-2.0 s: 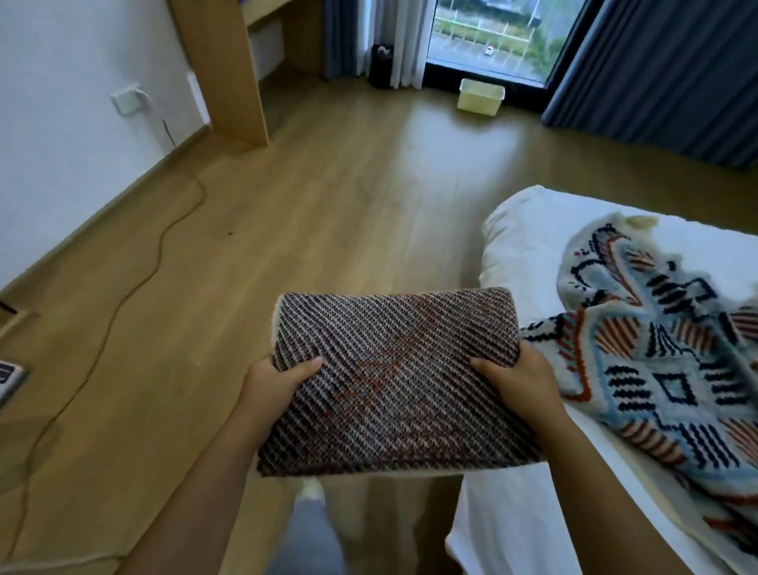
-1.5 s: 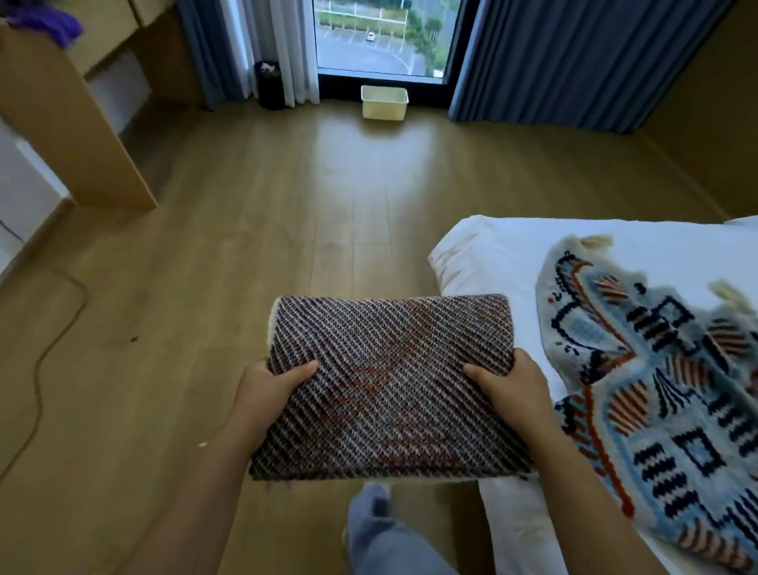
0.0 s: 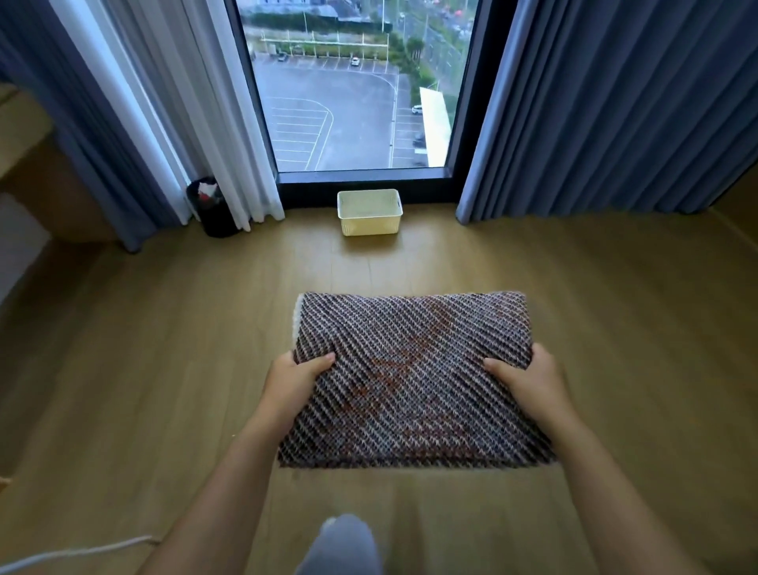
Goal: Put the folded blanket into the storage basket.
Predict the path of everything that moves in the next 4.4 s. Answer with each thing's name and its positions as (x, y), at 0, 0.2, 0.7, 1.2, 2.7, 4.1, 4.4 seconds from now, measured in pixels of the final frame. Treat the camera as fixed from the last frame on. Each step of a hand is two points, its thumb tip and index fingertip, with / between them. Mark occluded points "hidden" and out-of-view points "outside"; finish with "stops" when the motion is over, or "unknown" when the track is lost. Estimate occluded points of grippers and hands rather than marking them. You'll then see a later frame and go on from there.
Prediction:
folded dark woven blanket: (415, 378) (398, 280) (413, 162) (405, 117) (371, 203) stops
left hand: (334, 356)/(332, 351) (336, 264)/(333, 263) (369, 153)/(369, 151) (371, 116)/(369, 116) (353, 208)/(347, 197) (398, 165)/(402, 152) (446, 146)/(454, 144)
right hand: (484, 358)/(501, 349) (453, 265)/(468, 260) (450, 156)/(459, 158) (432, 110)/(437, 111) (384, 208)/(394, 201) (401, 161)/(410, 156) (449, 150)/(464, 150)

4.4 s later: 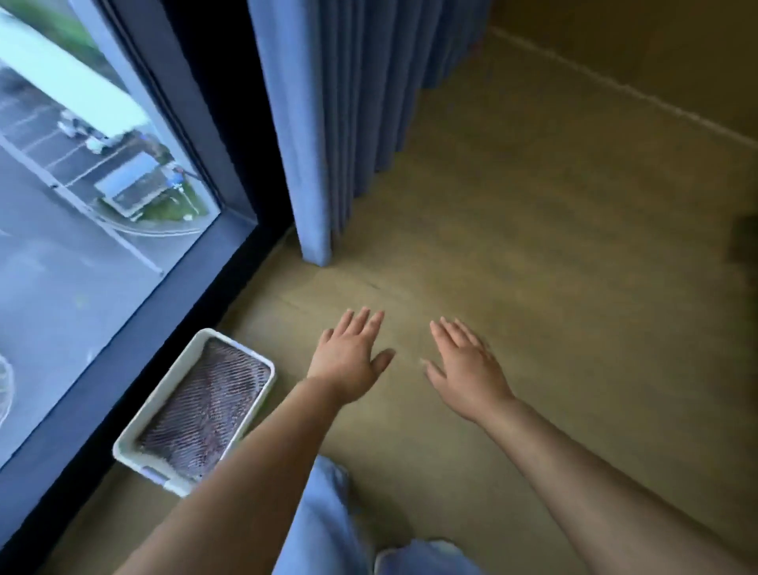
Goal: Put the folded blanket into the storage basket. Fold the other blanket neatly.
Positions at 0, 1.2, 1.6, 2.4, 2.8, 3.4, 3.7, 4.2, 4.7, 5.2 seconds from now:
left hand: (395, 345)/(379, 303) outside outside outside outside outside outside outside outside outside
right hand: (419, 354)/(431, 311) outside outside outside outside outside outside outside outside outside

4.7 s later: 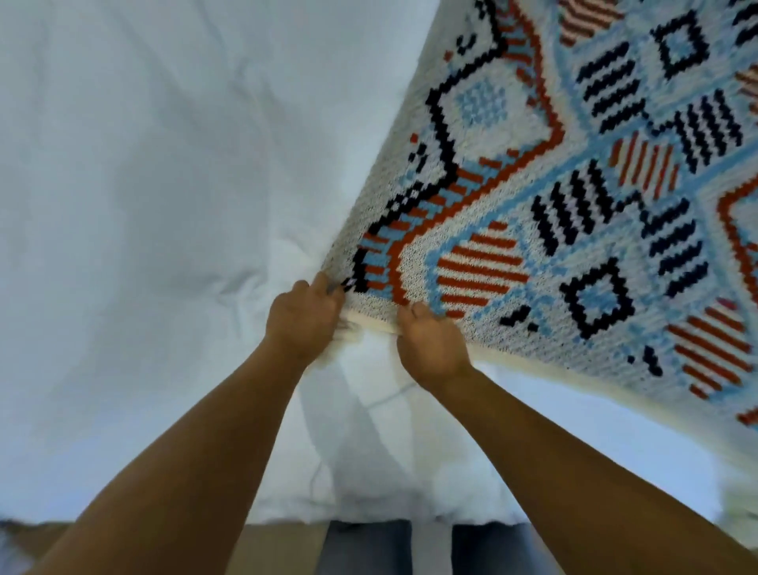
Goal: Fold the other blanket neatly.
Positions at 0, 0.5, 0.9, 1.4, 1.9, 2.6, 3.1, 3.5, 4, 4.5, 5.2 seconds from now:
geometric patterned blanket with tassels: (616, 160) (540, 214) (536, 224) (556, 237) (551, 204) (501, 209) (519, 186) (553, 169) (553, 169) (553, 169) (571, 185)
left hand: (322, 326)/(325, 301) (232, 445)/(243, 397) (163, 473)/(178, 412) (353, 467)/(372, 413) (435, 496)/(449, 436) (701, 481)/(698, 446) outside outside outside outside outside
right hand: (414, 328)/(403, 306) (355, 417)/(344, 391) (340, 456)/(331, 440) (444, 500)/(435, 462) (527, 495)/(508, 454) (734, 466)/(723, 452) outside outside outside outside outside

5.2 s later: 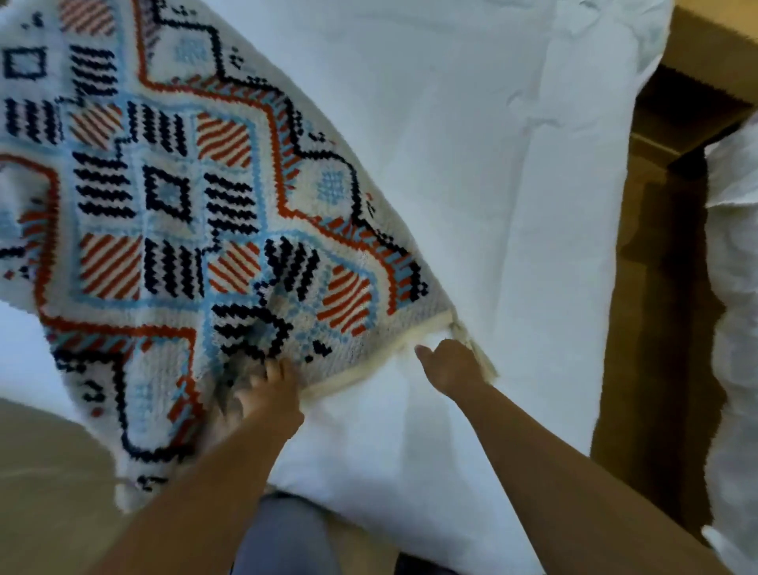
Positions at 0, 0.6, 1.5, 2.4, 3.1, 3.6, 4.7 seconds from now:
geometric patterned blanket with tassels: (172, 202) (204, 255) (350, 247) (309, 204) (342, 229) (296, 209) (238, 176)
left hand: (297, 405)/(281, 353) (359, 375)/(356, 364) (536, 257)/(530, 245) (443, 417)/(404, 383) (524, 488)/(517, 480) (484, 472)/(468, 443) outside
right hand: (417, 344)/(429, 363) (423, 247)/(426, 250) (530, 161)/(555, 155) (457, 331)/(469, 330) (512, 436)/(527, 452) (485, 412)/(499, 431) outside

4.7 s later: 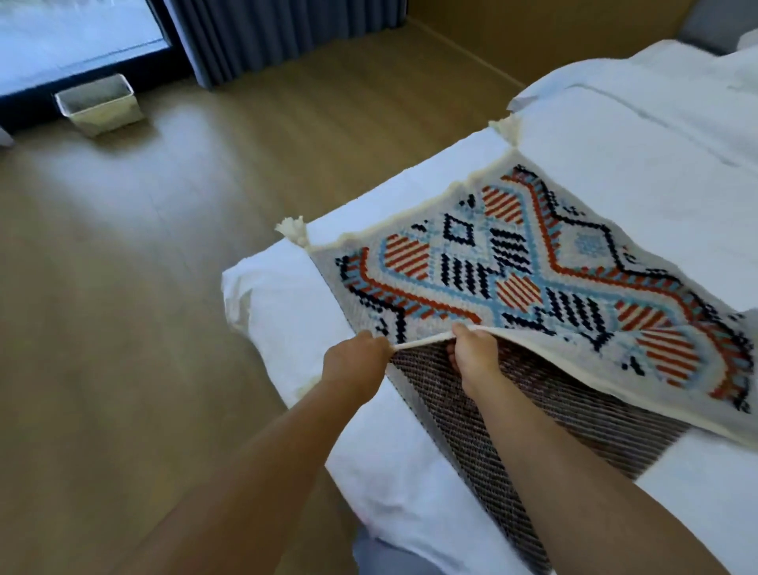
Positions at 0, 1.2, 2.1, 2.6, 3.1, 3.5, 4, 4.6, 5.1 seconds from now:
geometric patterned blanket with tassels: (551, 338) (425, 244) (420, 215) (410, 187) (449, 197) (492, 233) (518, 261) (514, 205) (519, 207)
left hand: (382, 347)/(380, 352) (293, 242)/(300, 247) (293, 206)/(306, 206) (329, 157)/(339, 165) (429, 147)/(440, 159) (517, 192)/(525, 206) (569, 239)/(579, 252) (598, 158)/(565, 173) (525, 145)/(523, 149)
right hand: (453, 322)/(447, 337) (340, 229)/(340, 246) (314, 230)/(316, 242) (334, 197)/(326, 199) (429, 197)/(420, 184) (510, 237)/(495, 235) (597, 296)/(577, 324) (548, 162)/(566, 166) (493, 158)/(507, 165)

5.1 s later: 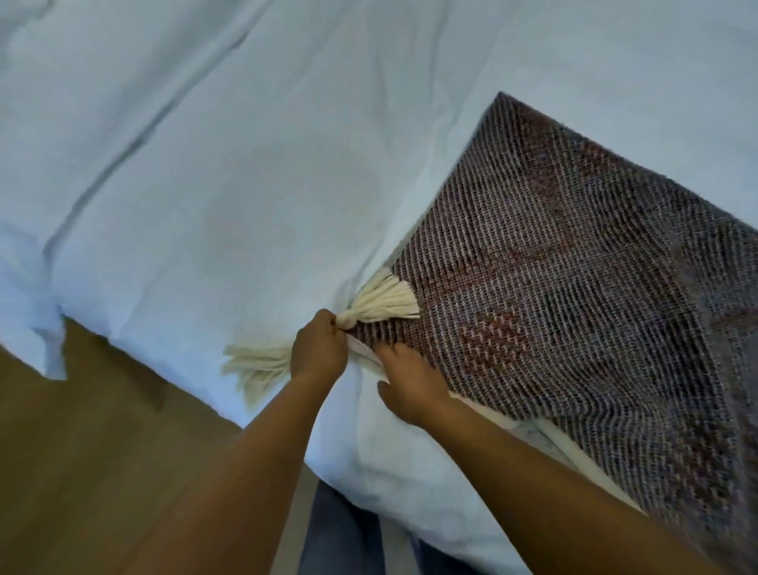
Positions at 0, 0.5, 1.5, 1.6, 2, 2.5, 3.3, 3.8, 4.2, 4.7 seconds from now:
geometric patterned blanket with tassels: (580, 308) (512, 304) (586, 324) (585, 322) (610, 336) (612, 336) (700, 378) (716, 371) (636, 339) (529, 286)
left hand: (333, 326)/(334, 327) (287, 356)/(295, 342) (483, 440)/(495, 436) (505, 428)/(517, 421) (489, 450)/(478, 437) (625, 524)/(651, 491) outside outside outside (463, 205)/(463, 210)
right hand: (380, 376)/(376, 346) (305, 367)/(314, 320) (552, 466)/(562, 456) (558, 459)/(569, 449) (550, 496)/(553, 483) (720, 554)/outside outside outside (693, 455)/(705, 470) (417, 286)/(424, 293)

